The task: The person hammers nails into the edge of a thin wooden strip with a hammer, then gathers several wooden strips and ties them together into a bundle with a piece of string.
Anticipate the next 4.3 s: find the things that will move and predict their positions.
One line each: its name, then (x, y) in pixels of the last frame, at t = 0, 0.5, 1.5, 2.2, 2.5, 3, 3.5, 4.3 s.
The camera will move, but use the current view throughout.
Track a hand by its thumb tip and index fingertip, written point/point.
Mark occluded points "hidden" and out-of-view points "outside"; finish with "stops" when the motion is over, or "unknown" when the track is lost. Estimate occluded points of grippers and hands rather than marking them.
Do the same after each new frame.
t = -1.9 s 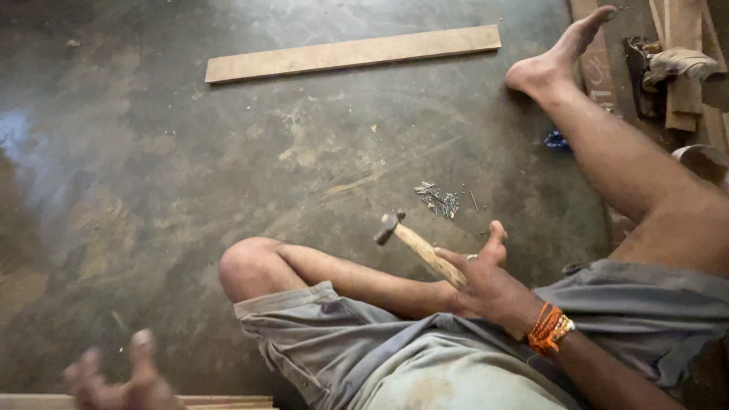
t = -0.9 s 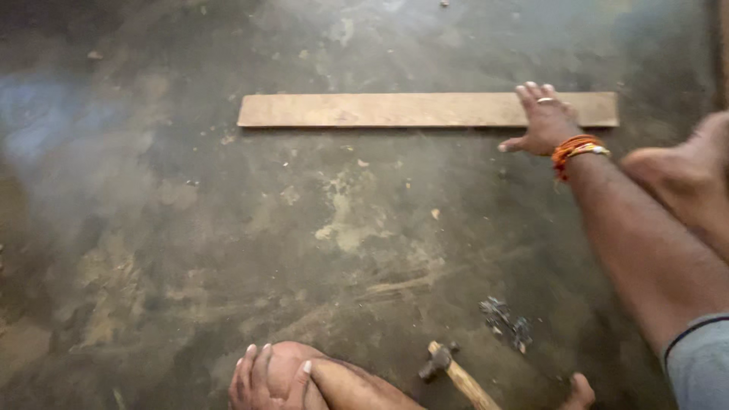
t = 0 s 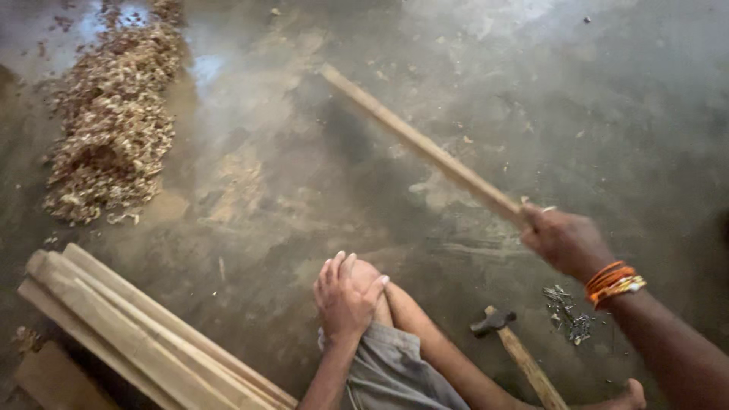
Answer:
thin wooden strip: (456, 169) (357, 264) (367, 272) (368, 273) (367, 274) (356, 290) stops
left hand: (383, 279)/(351, 254) (415, 301)/(404, 256) (428, 282)/(429, 274) (436, 286)/(431, 272) (435, 287)/(431, 276) (424, 321)/(430, 300) (428, 325)/(432, 300) (425, 314)/(436, 297)
right hand: (528, 227)/(527, 216) (431, 285)/(424, 268) (565, 369)/(571, 368) (579, 372)/(579, 370) (579, 373)/(579, 369) (584, 379)/(579, 370) (581, 377)/(579, 370) (583, 377)/(585, 371)

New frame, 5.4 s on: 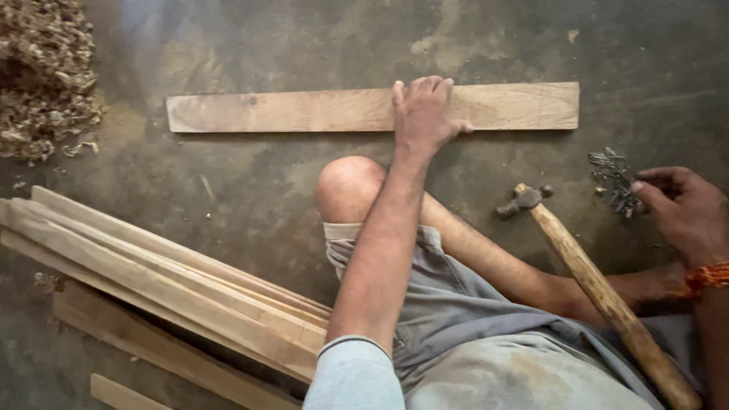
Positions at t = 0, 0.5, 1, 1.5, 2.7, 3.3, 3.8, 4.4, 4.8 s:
thin wooden strip: (372, 109) (374, 107) (347, 105) (343, 110) (348, 133) (362, 135) (366, 134) (338, 130) (353, 130)
small metal nail: (636, 179) (633, 177) (621, 176) (615, 177) (606, 181) (634, 173) (641, 172) (565, 110) (566, 118)
left hand: (465, 121)/(448, 84) (462, 132)/(449, 75) (452, 132)/(440, 74) (453, 134)/(443, 82) (448, 126)/(460, 117) (465, 132)/(474, 115) (477, 122)/(478, 110) (475, 123)/(471, 117) (486, 127)/(474, 118)
right hand: (636, 185)/(643, 182) (635, 182)/(642, 178) (627, 182)/(629, 172) (621, 184)/(626, 173) (611, 187)/(621, 180) (640, 175)/(644, 171) (644, 177)/(653, 165) (571, 116)/(574, 109) (584, 115)/(577, 110)

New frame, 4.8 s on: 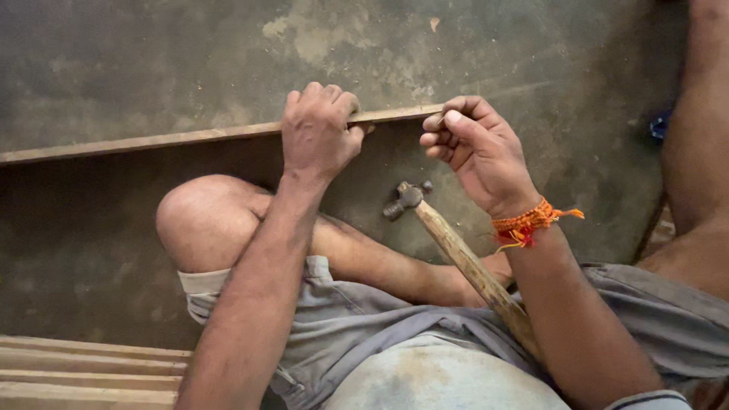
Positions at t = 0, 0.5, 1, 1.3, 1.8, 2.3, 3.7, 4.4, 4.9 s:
wooden-handled hammer: (482, 279) (482, 279) (482, 279) (482, 279) (482, 279) (482, 279) (490, 193) (493, 201) (494, 192)
small metal nail: (442, 117) (451, 114) (433, 110) (428, 108) (424, 106) (421, 105) (426, 103) (421, 101) (415, 100)
left hand: (367, 124)/(353, 116) (369, 124)/(355, 117) (372, 123)/(354, 118) (365, 124)/(355, 117) (370, 121)/(355, 117) (417, 114)/(415, 104) (421, 104)/(417, 101) (419, 104)/(415, 97) (416, 101)/(412, 96)
right hand: (457, 114)/(451, 109) (469, 113)/(462, 109) (439, 113)/(442, 105) (436, 109)/(439, 104) unknown

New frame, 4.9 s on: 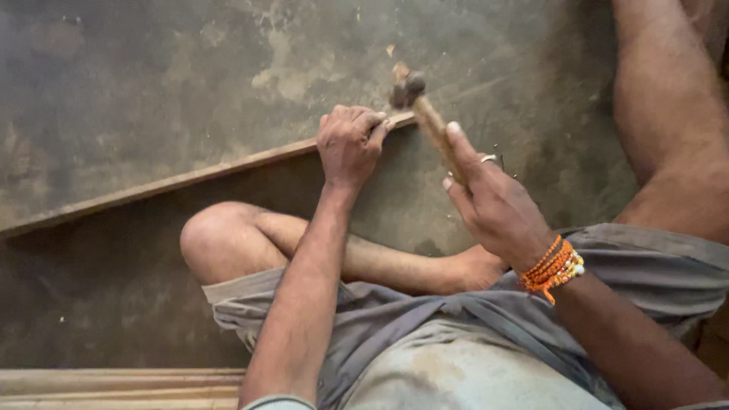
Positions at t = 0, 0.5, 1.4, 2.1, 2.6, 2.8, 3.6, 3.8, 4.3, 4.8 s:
thin wooden strip: (205, 174) (208, 169) (208, 169) (206, 168) (207, 166) (204, 165) (211, 164) (214, 157) (315, 120) (296, 114)
wooden-handled hammer: (465, 182) (458, 180) (458, 184) (447, 195) (446, 181) (449, 175) (454, 262) stops
left hand: (387, 120)/(383, 116) (389, 122)/(380, 117) (381, 125)/(378, 116) (375, 126)/(371, 116) (373, 118)/(371, 110) (371, 120)/(369, 112) (226, 163)/(224, 144) (232, 154)/(224, 147) (333, 121)/(325, 105) (285, 120)/(276, 113)
right hand: (447, 189)/(452, 125) (444, 186)/(453, 125) (437, 187)/(449, 128) (430, 188)/(450, 135) (433, 188)/(436, 139) (434, 183)/(438, 133) (455, 155)/(455, 150) (453, 148)/(455, 147) (453, 157)/(458, 149) (456, 154)/(464, 149)

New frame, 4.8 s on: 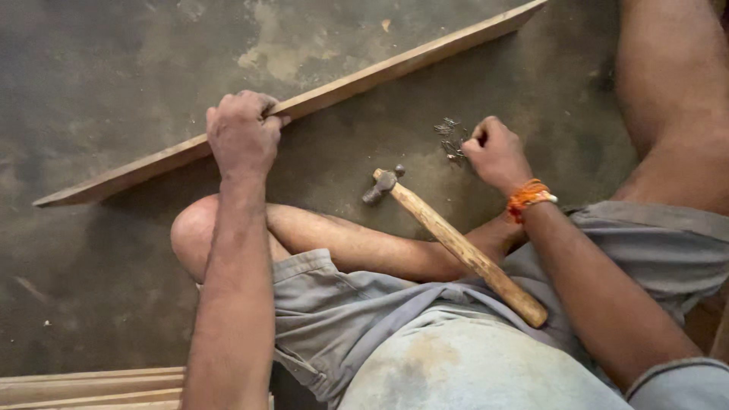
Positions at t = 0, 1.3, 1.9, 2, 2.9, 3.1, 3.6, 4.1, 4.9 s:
wooden-handled hammer: (458, 244) (458, 244) (458, 244) (458, 244) (458, 244) (458, 244) (458, 244) (435, 202) (401, 158)
small metal nail: hidden (355, 117) (325, 90) (324, 92) (326, 95) (319, 98) (317, 92) (322, 90) (322, 85)
left hand: (285, 115)/(276, 108) (318, 108)/(299, 96) (318, 109)/(299, 101) (319, 108)/(300, 103) (321, 107)/(305, 97) (316, 100)/(309, 94) (316, 94)/(311, 93) (320, 90)/(315, 91) (323, 92)/(308, 91)
right hand: (467, 142)/(475, 137) (364, 124)/(360, 113) (331, 90)/(333, 81) (331, 90)/(333, 82) (334, 93)/(332, 86) (330, 97)/(326, 89) (392, 174)/(404, 137) (425, 228)/(437, 167) (385, 176)/(405, 102)

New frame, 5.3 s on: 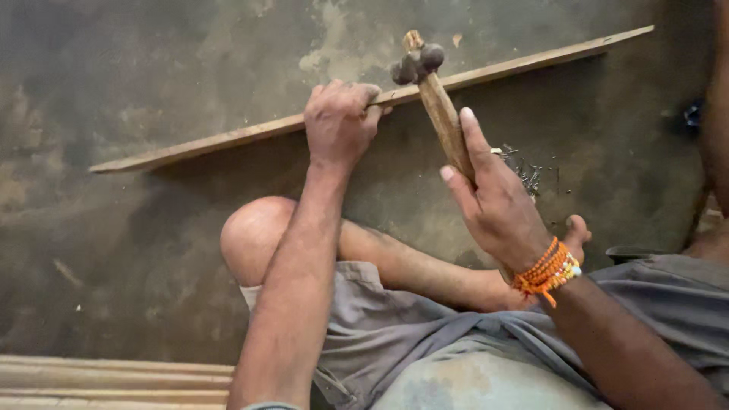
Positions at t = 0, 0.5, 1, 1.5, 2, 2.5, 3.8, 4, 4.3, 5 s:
thin wooden strip: (376, 101) (378, 100) (370, 104) (374, 103) (373, 101) (375, 103) (425, 79) (419, 82) (440, 59) (426, 64)
wooden-handled hammer: (461, 165) (474, 156) (470, 166) (465, 171) (484, 156) (479, 167) (470, 255) stops
left hand: (389, 105)/(377, 95) (384, 102)/(376, 97) (376, 101)/(371, 96) (373, 105)/(370, 98) (373, 105)/(369, 101) (373, 104)/(369, 101) (302, 152)/(277, 111) (287, 147)/(274, 139) (327, 125)/(316, 120) (319, 127)/(312, 121)
right hand: (449, 178)/(476, 109) (455, 172)/(485, 100) (450, 166)/(467, 98) (445, 167)/(454, 101) (465, 142)/(468, 90) (462, 159)/(470, 105) (520, 165)/(522, 165) (521, 159)/(523, 148) (538, 158)/(537, 135) (529, 148)/(517, 141)

